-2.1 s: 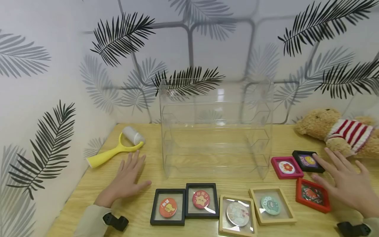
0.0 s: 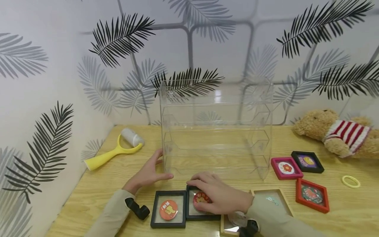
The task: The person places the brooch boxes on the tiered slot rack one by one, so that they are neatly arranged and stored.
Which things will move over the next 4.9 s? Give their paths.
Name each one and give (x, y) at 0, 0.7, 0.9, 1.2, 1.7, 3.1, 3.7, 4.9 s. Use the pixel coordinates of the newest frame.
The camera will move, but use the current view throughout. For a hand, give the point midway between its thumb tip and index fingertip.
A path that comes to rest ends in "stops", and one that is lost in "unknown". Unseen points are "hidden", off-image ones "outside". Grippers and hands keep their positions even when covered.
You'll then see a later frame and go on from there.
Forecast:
black box with orange thumbs-up brooch: (169, 209) (169, 209) (169, 210) (166, 216) (162, 214) (188, 81) (185, 88) (186, 88)
right hand: (190, 188) (179, 199) (178, 201) (175, 197) (171, 186) (198, 73) (202, 82) (211, 179)

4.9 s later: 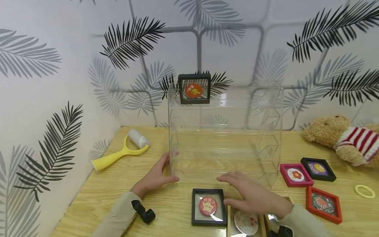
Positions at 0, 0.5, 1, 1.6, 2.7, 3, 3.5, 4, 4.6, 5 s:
black box with red star brooch: (208, 206) (208, 206) (207, 207) (209, 188) (242, 82) (247, 77) (235, 89) (235, 90) (238, 90) (239, 89)
right hand: (218, 183) (215, 195) (212, 199) (216, 181) (256, 80) (257, 71) (243, 82) (250, 83) (246, 81) (255, 80)

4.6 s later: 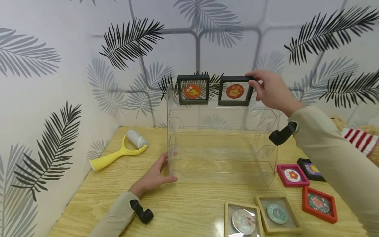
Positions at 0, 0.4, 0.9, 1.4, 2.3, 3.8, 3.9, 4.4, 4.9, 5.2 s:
beige box with white brooch: (243, 222) (243, 222) (243, 222) (243, 222) (243, 220) (217, 151) (215, 134) (207, 112) (201, 118) (201, 118)
right hand: (244, 82) (253, 81) (245, 137) (247, 190) (245, 214) (226, 139) (226, 126) (215, 106) (210, 111) (219, 112)

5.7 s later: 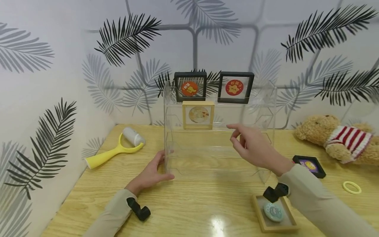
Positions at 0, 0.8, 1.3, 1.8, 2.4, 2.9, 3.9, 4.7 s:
beige box with teal brooch: (274, 212) (274, 212) (274, 212) (269, 207) (245, 191) (241, 117) (231, 116) (231, 116)
right hand: (227, 133) (259, 194) (271, 204) (264, 199) (247, 170) (250, 112) (244, 109) (287, 140)

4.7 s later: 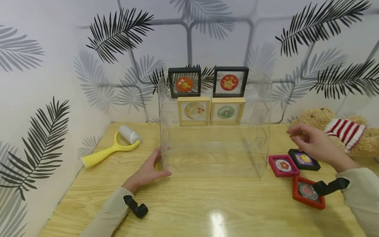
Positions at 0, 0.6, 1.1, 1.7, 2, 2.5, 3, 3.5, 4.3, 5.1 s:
pink box with flower brooch: (284, 165) (284, 165) (282, 164) (285, 155) (288, 155) (264, 191) (209, 152) (193, 131) (193, 140) (193, 140)
right hand: (282, 135) (278, 158) (276, 160) (278, 153) (281, 153) (259, 173) (217, 146) (199, 131) (211, 137) (278, 140)

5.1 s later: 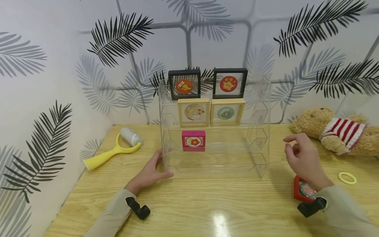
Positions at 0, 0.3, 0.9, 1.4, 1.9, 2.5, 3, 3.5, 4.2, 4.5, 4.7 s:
small black box with purple brooch: (303, 159) (303, 159) (303, 158) (304, 155) (291, 154) (287, 136) (240, 132) (229, 136) (227, 140) stops
right hand: (278, 140) (289, 140) (295, 154) (294, 153) (285, 146) (284, 128) (242, 128) (232, 128) (236, 134) (249, 146) (262, 150)

